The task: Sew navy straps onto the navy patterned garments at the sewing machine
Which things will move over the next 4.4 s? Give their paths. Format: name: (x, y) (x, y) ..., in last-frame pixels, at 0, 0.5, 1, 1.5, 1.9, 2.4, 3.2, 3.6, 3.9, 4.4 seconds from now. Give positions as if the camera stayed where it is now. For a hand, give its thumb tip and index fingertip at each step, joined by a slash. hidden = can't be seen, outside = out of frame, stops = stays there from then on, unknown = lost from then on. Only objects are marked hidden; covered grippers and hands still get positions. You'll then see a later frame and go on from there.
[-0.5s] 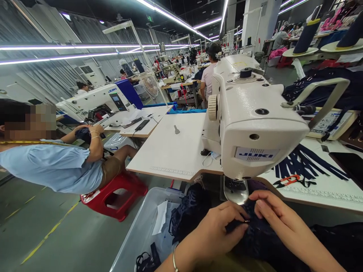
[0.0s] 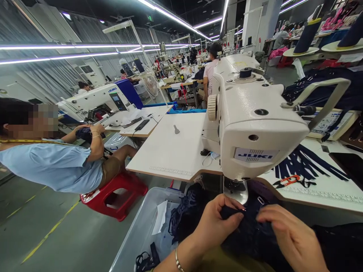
navy patterned garment with straps: (252, 236) (251, 235) (250, 240) (253, 239) (252, 240) (248, 238) (250, 236) (249, 232) (250, 229) (254, 226)
left hand: (244, 217)/(234, 214) (246, 218)/(244, 220) (246, 219)/(251, 211) (247, 215)/(247, 213) (243, 215)/(248, 211) (238, 217)/(246, 206) (240, 217)/(241, 211) (238, 217)/(243, 205) (237, 213)/(246, 205) (242, 206)/(244, 196)
right hand: (265, 219)/(257, 216) (255, 212)/(252, 213) (256, 218)/(254, 221) (247, 201)/(245, 205) (247, 212)/(245, 211) (252, 219)/(252, 221) (247, 203)/(245, 200) (242, 192)/(243, 191) (241, 186)/(243, 185) (244, 177)/(243, 178)

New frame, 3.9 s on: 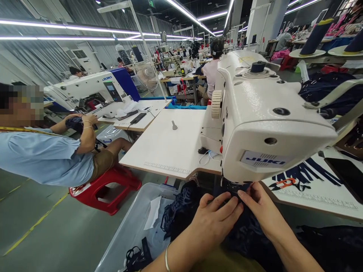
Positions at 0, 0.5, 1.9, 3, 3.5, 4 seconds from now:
navy patterned garment with straps: (247, 233) (250, 229) (245, 240) (246, 237) (249, 228) (253, 225)
left hand: (234, 216)/(244, 208) (239, 209)/(242, 199) (242, 215)/(243, 209) (239, 217)/(241, 206) (236, 211)/(243, 200) (242, 208)/(239, 191)
right hand: (240, 188)/(241, 187) (243, 179)/(241, 180) (249, 214)/(247, 216) (240, 196)/(240, 194) (244, 180)/(241, 178) (241, 174)/(236, 171)

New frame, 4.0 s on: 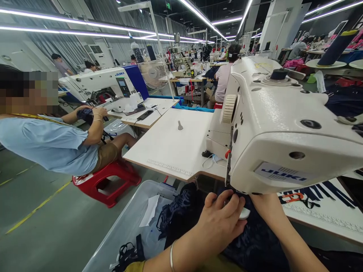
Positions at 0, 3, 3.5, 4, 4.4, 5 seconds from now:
navy patterned garment with straps: (256, 239) hidden hidden (247, 250) (245, 243) (253, 238)

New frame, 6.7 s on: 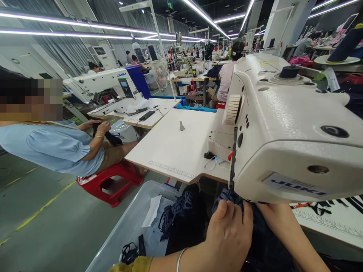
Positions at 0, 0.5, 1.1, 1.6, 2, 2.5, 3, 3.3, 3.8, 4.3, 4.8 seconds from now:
navy patterned garment with straps: (265, 243) (262, 241) (265, 238) (259, 246) (261, 246) (259, 241) (253, 237) (257, 235) (268, 238) (286, 255) (277, 250)
left hand: (238, 215)/(243, 201) (235, 212)/(239, 200) (282, 258)/(246, 203) (244, 231)/(250, 212) (244, 227)/(248, 207) (243, 225)/(248, 207) (240, 220)/(244, 204) (234, 216)/(243, 203) (241, 226)/(252, 209) (269, 258)/(260, 260) (244, 207)/(241, 206)
right hand: (253, 194)/(245, 191) (251, 194)/(245, 192) (253, 193)/(244, 187) (254, 197)/(252, 196) (253, 195)/(254, 199) (254, 195)/(254, 200) (252, 193)/(250, 194) (262, 189)/(252, 192) (300, 242)/(286, 242) (301, 195)/(292, 204) (312, 179)/(315, 189)

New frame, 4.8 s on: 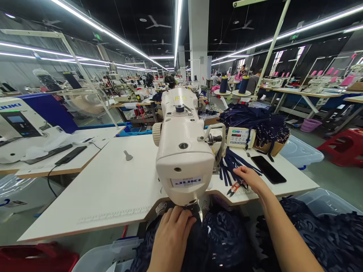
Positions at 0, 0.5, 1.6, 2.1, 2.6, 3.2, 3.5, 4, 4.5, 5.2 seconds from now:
navy patterned garment with straps: (218, 238) (218, 248) (204, 250) (207, 247) (209, 248) (212, 248) (211, 249) (212, 247) (212, 244) (210, 241)
left hand: (190, 216)/(191, 216) (202, 227)/(201, 219) (193, 227)/(199, 222) (193, 231)/(202, 223) (194, 231)/(198, 218) (195, 227)/(197, 214) (195, 229)/(198, 216) (193, 226)/(196, 213) (194, 226)/(196, 211) (204, 238)/(193, 213)
right hand: (232, 168)/(236, 174) (220, 193)/(219, 196) (197, 204)/(199, 203) (199, 202)/(199, 202) (196, 197)/(192, 192) (196, 197)/(190, 189) (196, 196)/(190, 187) (198, 193)/(192, 190) (198, 194)/(194, 195) (196, 194)/(191, 193)

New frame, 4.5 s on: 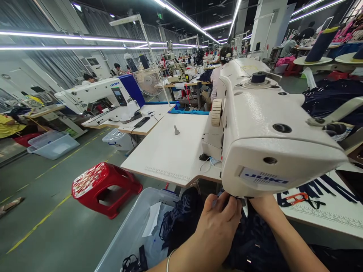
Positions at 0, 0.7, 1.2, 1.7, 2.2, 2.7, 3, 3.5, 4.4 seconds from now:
navy patterned garment with straps: (254, 242) (251, 237) (253, 242) (255, 244) (256, 240) (248, 234) (247, 239) (262, 252) (239, 267)
left hand: (236, 214)/(240, 202) (246, 232)/(236, 202) (244, 228)/(242, 207) (246, 225)/(243, 203) (247, 226)/(242, 203) (241, 223)/(240, 202) (243, 222)/(244, 203) outside/(257, 239) (240, 244)/(234, 224)
right hand: (242, 185)/(237, 184) (239, 184)/(233, 181) (241, 187)/(235, 183) (242, 185)/(236, 180) (239, 184)/(234, 184) (248, 212)/(245, 216) (246, 220)/(244, 226) unknown

